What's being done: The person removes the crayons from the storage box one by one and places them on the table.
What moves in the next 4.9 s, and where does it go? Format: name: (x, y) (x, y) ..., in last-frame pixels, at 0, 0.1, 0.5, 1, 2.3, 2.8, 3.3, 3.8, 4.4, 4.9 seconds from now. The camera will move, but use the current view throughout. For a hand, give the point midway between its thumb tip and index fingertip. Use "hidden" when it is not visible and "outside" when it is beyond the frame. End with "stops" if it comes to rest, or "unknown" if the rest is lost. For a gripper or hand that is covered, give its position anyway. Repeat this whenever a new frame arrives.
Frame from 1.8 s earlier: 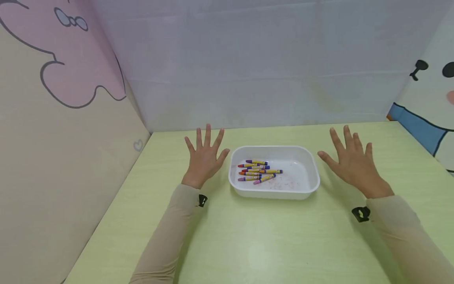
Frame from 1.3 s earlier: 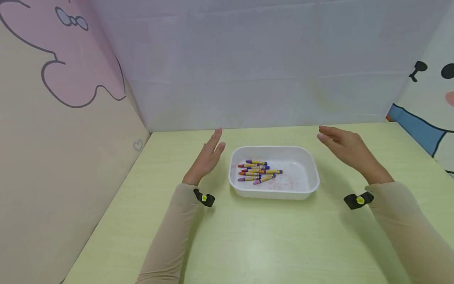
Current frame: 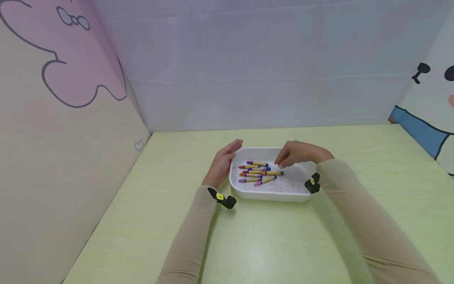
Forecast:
light orange crayon: (272, 173) (272, 173) (272, 173) (271, 173) (280, 154) (301, 141) (318, 145) (325, 153) (325, 157) (326, 158)
right hand: (277, 166) (276, 167) (274, 171) (276, 174) (286, 156) (305, 145) (321, 148) (328, 158) (328, 159) (320, 145)

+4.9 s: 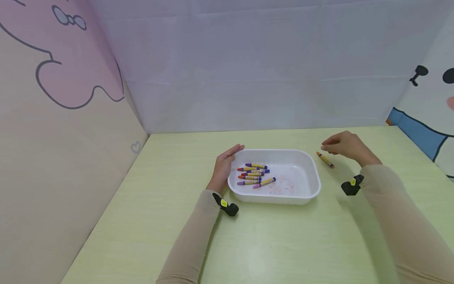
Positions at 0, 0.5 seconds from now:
right hand: (320, 146) (297, 139)

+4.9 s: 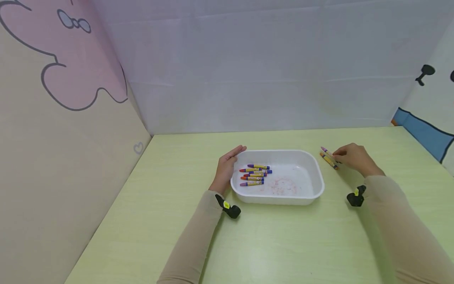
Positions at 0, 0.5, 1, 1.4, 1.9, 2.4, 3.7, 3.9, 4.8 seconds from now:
right hand: (332, 156) (334, 159) (335, 158) (334, 152) (319, 141) (294, 139) (256, 178) (255, 181) (255, 185)

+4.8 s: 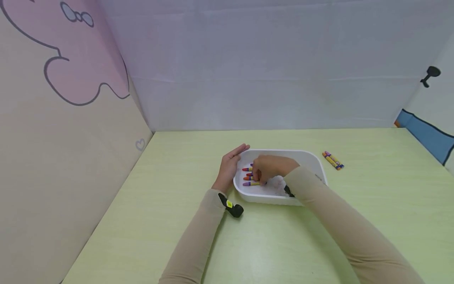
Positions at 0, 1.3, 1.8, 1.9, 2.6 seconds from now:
light purple crayon: (255, 183) (278, 161) (304, 147) (311, 147) (336, 153)
right hand: (257, 184) (283, 162) (310, 151) (316, 151) (339, 155)

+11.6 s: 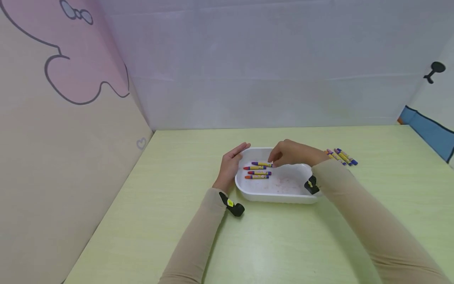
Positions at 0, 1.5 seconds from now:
right hand: (270, 165) (261, 179)

